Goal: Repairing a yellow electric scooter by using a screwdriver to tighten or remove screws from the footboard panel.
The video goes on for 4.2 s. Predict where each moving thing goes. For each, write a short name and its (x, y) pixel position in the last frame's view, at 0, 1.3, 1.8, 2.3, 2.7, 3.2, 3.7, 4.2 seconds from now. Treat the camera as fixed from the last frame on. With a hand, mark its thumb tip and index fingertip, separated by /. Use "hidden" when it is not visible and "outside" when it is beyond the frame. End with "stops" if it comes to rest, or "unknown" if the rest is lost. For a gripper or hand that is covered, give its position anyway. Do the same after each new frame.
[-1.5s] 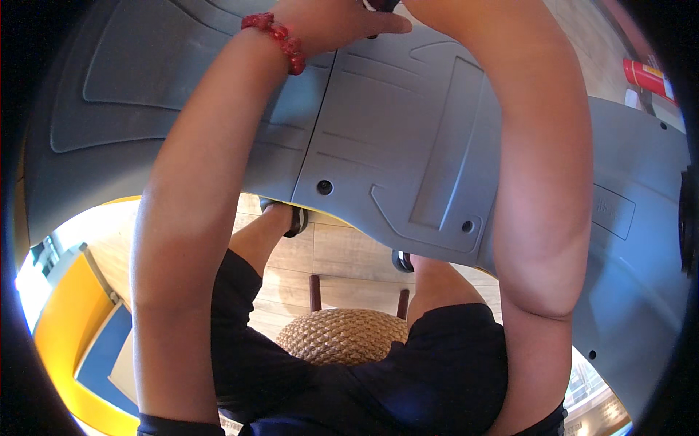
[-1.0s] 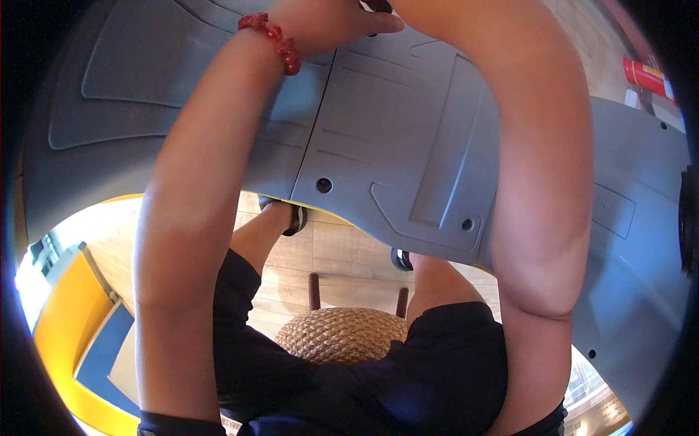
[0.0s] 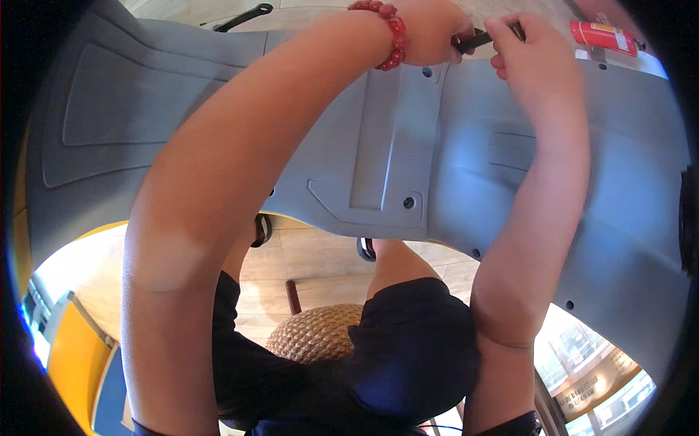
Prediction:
black-handled screwdriver: (476, 40) (467, 59) (469, 59) (470, 54) (472, 57) (471, 57) (472, 57) (467, 50)
left hand: (448, 53)/(449, 47) (442, 64)/(453, 62) (440, 64)/(449, 62) (441, 62)/(450, 60) (446, 65)/(452, 61) (443, 64)/(450, 60) (445, 61)/(447, 64) (451, 68)/(453, 55)
right hand: (485, 15)/(492, 27) (497, 35)/(513, 59) (490, 40)/(511, 64) (484, 35)/(506, 58) (487, 36)/(513, 69) (486, 39)/(509, 67) (490, 41)/(515, 50) (480, 38)/(496, 47)

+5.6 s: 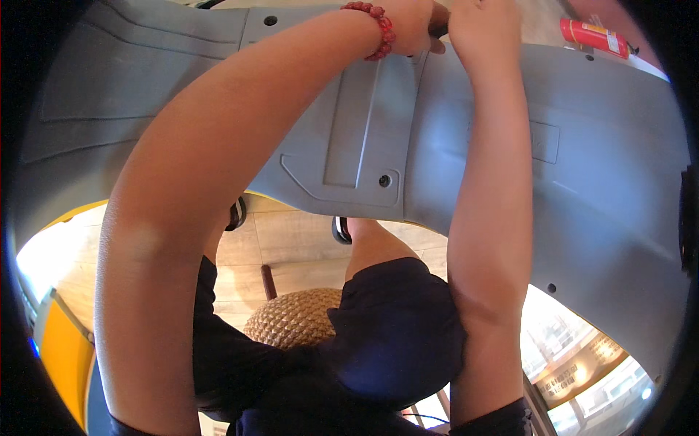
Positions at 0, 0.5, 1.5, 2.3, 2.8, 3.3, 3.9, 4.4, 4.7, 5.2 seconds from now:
black-handled screwdriver: (440, 32) (444, 32) (461, 39) (441, 29) (455, 34) (439, 26) (453, 34) (450, 31) (450, 30) (456, 39)
left hand: (442, 50)/(435, 36) (428, 52)/(426, 37) (444, 58)/(430, 40) (431, 59)/(420, 40) (434, 53)/(427, 39) (424, 45)/(420, 31) (428, 50)/(427, 37) (419, 45)/(428, 41) (424, 47)/(429, 40) (426, 53)/(428, 43)
right hand: outside (457, 8)/(457, 11) (478, 24)/(484, 38) outside/(471, 27) (474, 16)/(487, 24) outside/(476, 34) (473, 19)/(487, 24) outside/(471, 31) outside/(475, 34) (475, 12)/(467, 34)

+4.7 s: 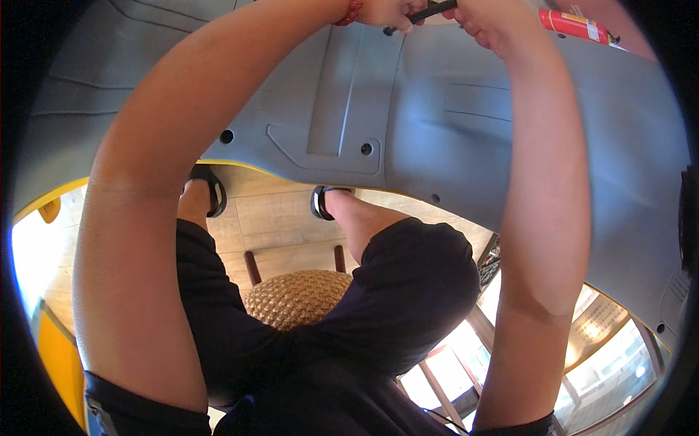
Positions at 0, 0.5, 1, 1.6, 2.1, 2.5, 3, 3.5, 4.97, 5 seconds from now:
right hand: outside/(450, 15) outside/(443, 14) outside (435, 4)/(444, 2) outside outside/(467, 18) (448, 14)/(442, 5) outside/(450, 1) outside/(453, 15) outside/(454, 18)

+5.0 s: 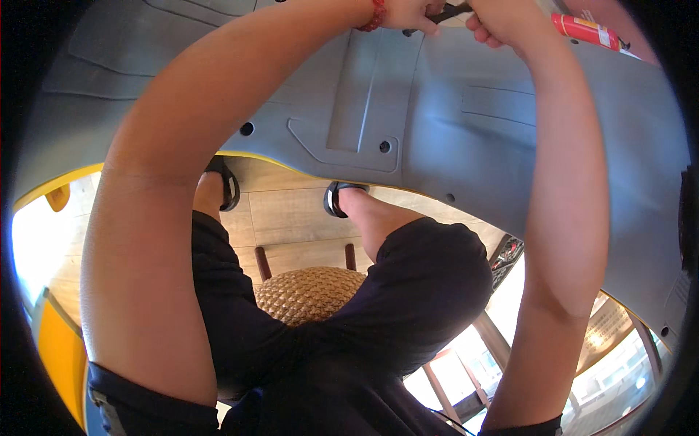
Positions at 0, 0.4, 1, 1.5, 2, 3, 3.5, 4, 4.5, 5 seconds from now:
black-handled screwdriver: (443, 15) (448, 16) (442, 9) (448, 15) (440, 15) (384, 257) (372, 239) (373, 247) (350, 225) hidden
left hand: (424, 29)/(425, 21) (425, 29)/(425, 19) (426, 25)/(422, 12) (430, 32)/(428, 27) outside (353, 9)/outside (351, 5)/outside (353, 5)/outside (288, 49)/(281, 17) (235, 260)/(218, 233)
right hand: (465, 2)/(468, 20) (469, 10)/(478, 11) outside/(468, 15) outside/(472, 7) outside (369, 195)/(362, 198) (377, 167)/(364, 178) (396, 183)/(396, 181) (381, 168)/(383, 173) (388, 132)/(390, 127)

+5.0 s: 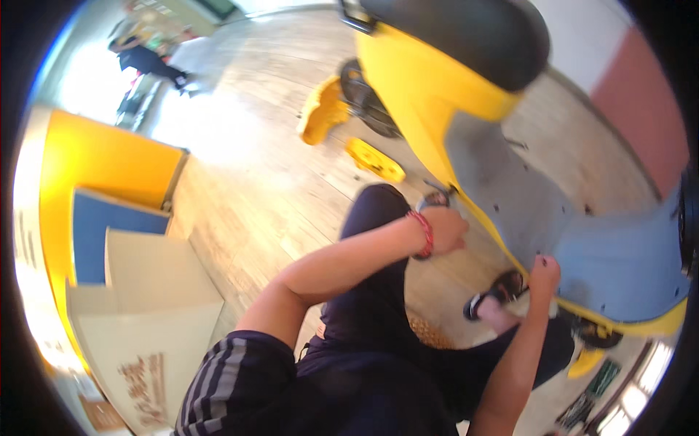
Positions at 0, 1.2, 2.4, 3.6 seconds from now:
left hand: (460, 247)/(455, 234) (500, 276)/(497, 274) (482, 251)/(483, 245) (480, 257)/(483, 251)
right hand: (539, 257)/(540, 258) (524, 269)/(536, 271) (535, 261)/(533, 270) (557, 256)/(546, 264)

